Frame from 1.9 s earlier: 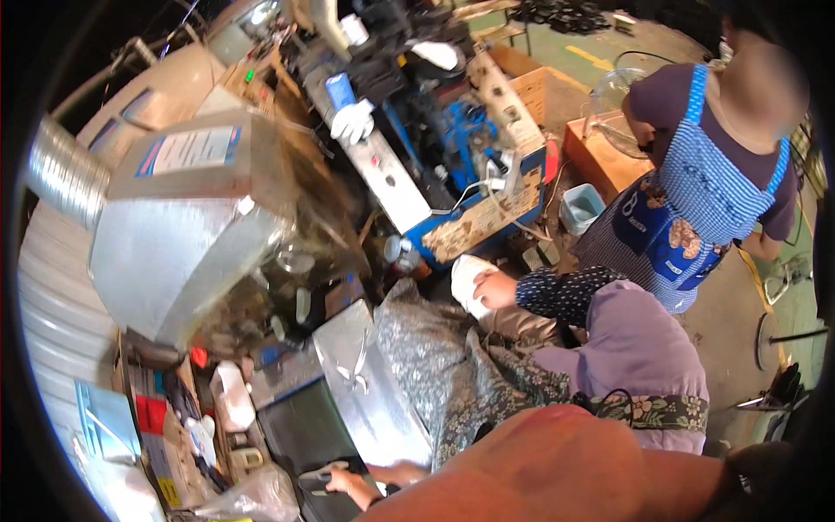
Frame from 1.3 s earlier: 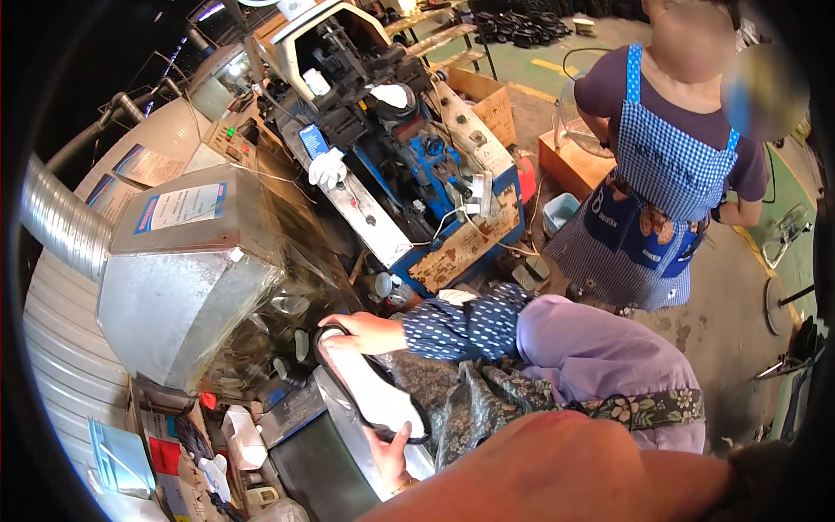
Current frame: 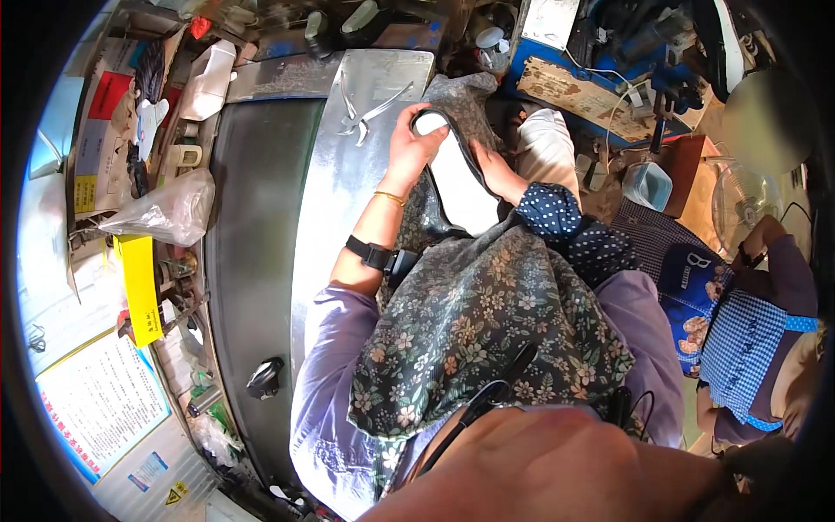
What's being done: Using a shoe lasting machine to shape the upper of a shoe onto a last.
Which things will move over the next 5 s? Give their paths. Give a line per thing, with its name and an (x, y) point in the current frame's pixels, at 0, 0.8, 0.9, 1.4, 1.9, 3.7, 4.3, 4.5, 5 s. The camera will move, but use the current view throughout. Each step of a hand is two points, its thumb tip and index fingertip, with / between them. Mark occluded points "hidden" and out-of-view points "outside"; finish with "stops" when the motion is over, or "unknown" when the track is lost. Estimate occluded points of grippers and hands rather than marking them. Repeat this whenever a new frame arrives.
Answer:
black shoe on last with white insole: (457, 176) (439, 161) (419, 170) (411, 152) (418, 158) (357, 181) stops
left hand: (449, 130)/(434, 108) (386, 120)/(402, 108) (403, 132)/(409, 137) (389, 156)/(399, 165) (412, 181)/(400, 173) (486, 190)/(484, 179) unknown
right hand: (477, 140)/(465, 145) (450, 163)/(451, 150) (445, 168)/(456, 149) (439, 155)/(443, 144) (433, 166)/(449, 146) (507, 186)/(510, 173) (510, 190)/(511, 176) (513, 190)/(516, 177) (662, 214)/(635, 217)

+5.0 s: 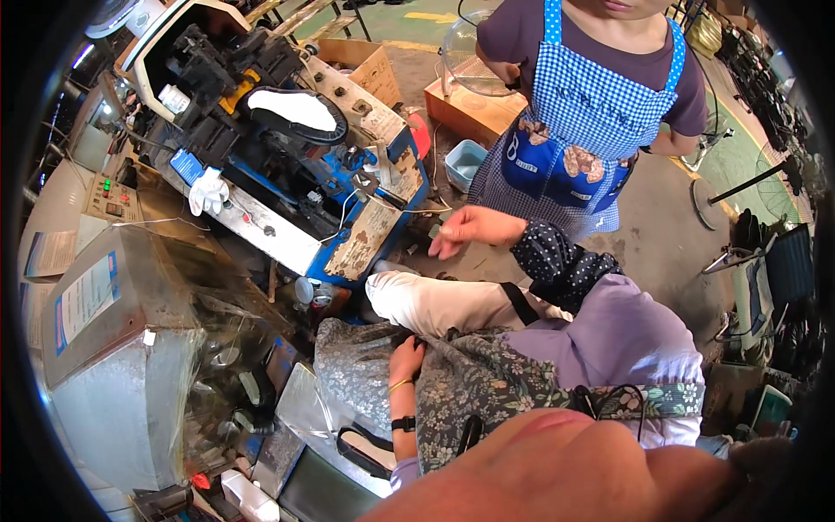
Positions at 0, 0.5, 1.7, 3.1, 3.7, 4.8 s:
black shoe on last with white insole: (367, 453) (367, 453) (367, 453) (417, 444) (359, 458) (292, 98)
black shoe on last with white insole: (296, 114) (296, 114) (264, 107) (276, 362) (259, 367) (259, 367)
left hand: (424, 344)/(414, 337) (423, 346)/(414, 340) (400, 324)/(399, 318) (434, 449)/(408, 469) (374, 462)/(344, 481) (407, 390)/(403, 383)
right hand: (442, 230)/(447, 255) (490, 184)/(513, 228) (305, 141)/(279, 102) (293, 379)/(276, 344) (369, 430)/(354, 428) (292, 123)/(282, 94)

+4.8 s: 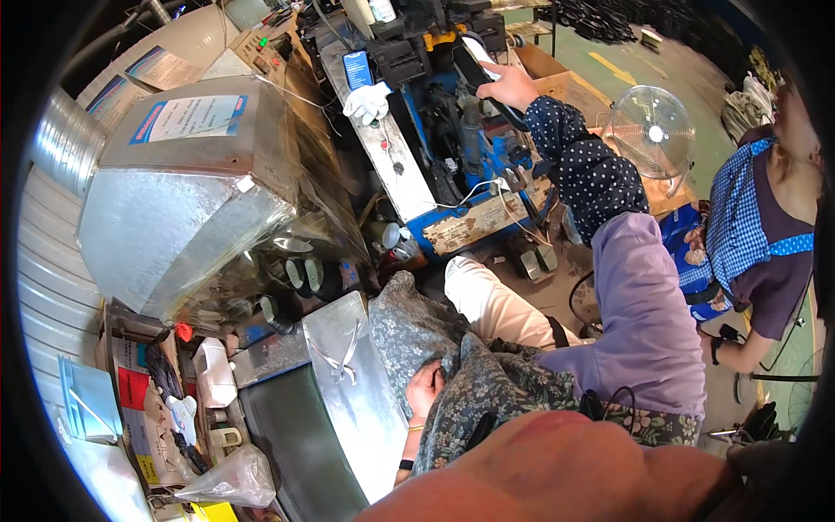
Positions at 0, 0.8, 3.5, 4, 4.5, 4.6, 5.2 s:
black shoe on last with white insole: (485, 72) (460, 69) (445, 48) (454, 66) (462, 81) (470, 75) (476, 77)
right hand: (482, 92)/(482, 63) (458, 100)/(459, 70) (440, 70)/(450, 45) (455, 103)/(460, 72) (470, 124)/(471, 87) (474, 122)/(474, 83) (483, 119)/(491, 76)

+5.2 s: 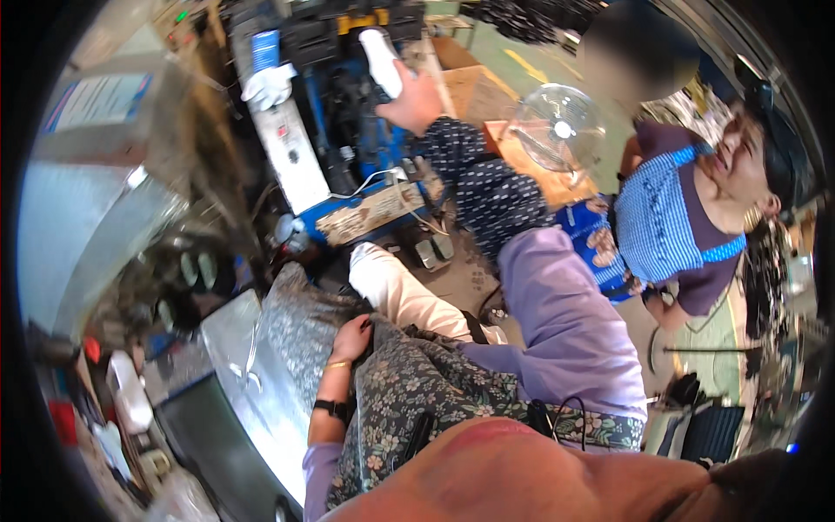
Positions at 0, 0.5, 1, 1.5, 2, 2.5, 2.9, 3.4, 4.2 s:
black shoe on last with white insole: (381, 65) (281, 302) (320, 369) (324, 369) (325, 366) (296, 428) (303, 440) hidden hidden
left hand: (370, 328)/(368, 317) (268, 298)/(260, 282) (311, 348)/(287, 336) (309, 355)/(291, 342) (310, 354)/(295, 343) (300, 449)/(288, 433) (305, 438)/(300, 421) (217, 333)/(202, 325) (199, 331)/(183, 323)
right hand: (383, 109)/(398, 64) (340, 325)/(314, 279) (360, 361)/(348, 347) (357, 345)/(355, 347) (350, 362)/(344, 354) (318, 400)/(283, 397) (353, 400)/(327, 386) (421, 343)/(417, 337) (447, 352)/(453, 334)

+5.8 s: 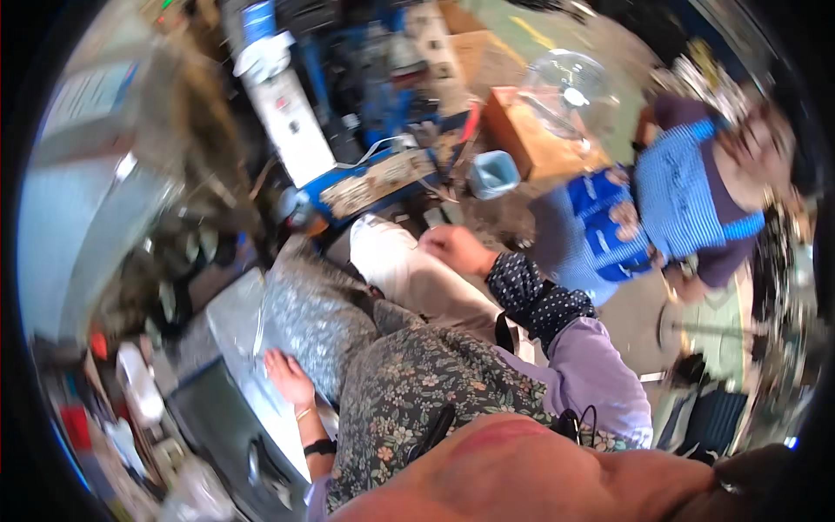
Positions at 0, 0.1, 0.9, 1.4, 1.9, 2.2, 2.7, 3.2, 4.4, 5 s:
black shoe on last with white insole: (267, 470) (267, 470) (267, 470) (267, 470) (267, 470) (251, 436) (251, 436) (250, 436) (355, 328) (365, 307)
left hand: (290, 359)/(274, 350) (301, 369)/(285, 360) (291, 375)/(277, 366) (288, 370)/(274, 363) (298, 401)/(282, 397) (270, 438)/(250, 447) (240, 411)/(236, 419) (256, 428)/(233, 436) (299, 317)/(287, 303) (308, 291)/(296, 282)
right hand: (424, 251)/(423, 247) (407, 217)/(406, 209) (418, 164)/(428, 132) (404, 164)/(415, 142) (391, 157)/(403, 136) (405, 150)/(416, 128) (426, 254)/(425, 251) (399, 249)/(393, 244) (313, 309)/(301, 290) (319, 287)/(311, 272)

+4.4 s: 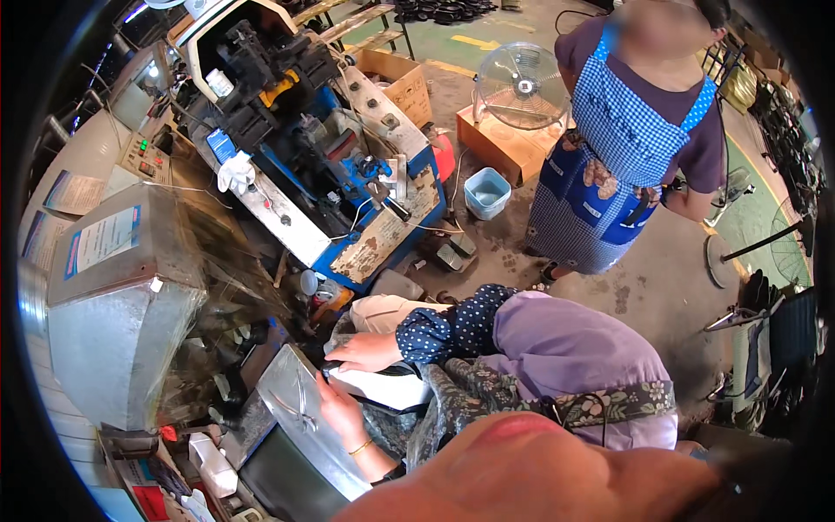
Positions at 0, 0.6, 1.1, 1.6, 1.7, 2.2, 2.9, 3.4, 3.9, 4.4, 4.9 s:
black shoe on last with white insole: (378, 385) (383, 365) (372, 370) (377, 378) (374, 378) (381, 383) (378, 389) (374, 396) (382, 404) (373, 396) (353, 414)
left hand: (333, 384)/(319, 374) (335, 358)/(322, 353) (324, 364)/(326, 368) (326, 367)/(320, 367) (320, 369)/(321, 373) (319, 377)/(323, 382) (347, 381)/(319, 377) (333, 389)/(309, 388) (349, 402)/(329, 399) (348, 382)/(329, 382) (332, 406)/(341, 413)
right hand: (343, 374)/(328, 359) (344, 352)/(333, 340) (326, 337)/(337, 335) (323, 358)/(329, 350) (321, 357)/(329, 350) (326, 369)/(332, 359) (324, 383)/(330, 381) (370, 380)/(373, 376) (366, 393)/(378, 392) (396, 379)/(391, 367) (366, 406)/(366, 384)

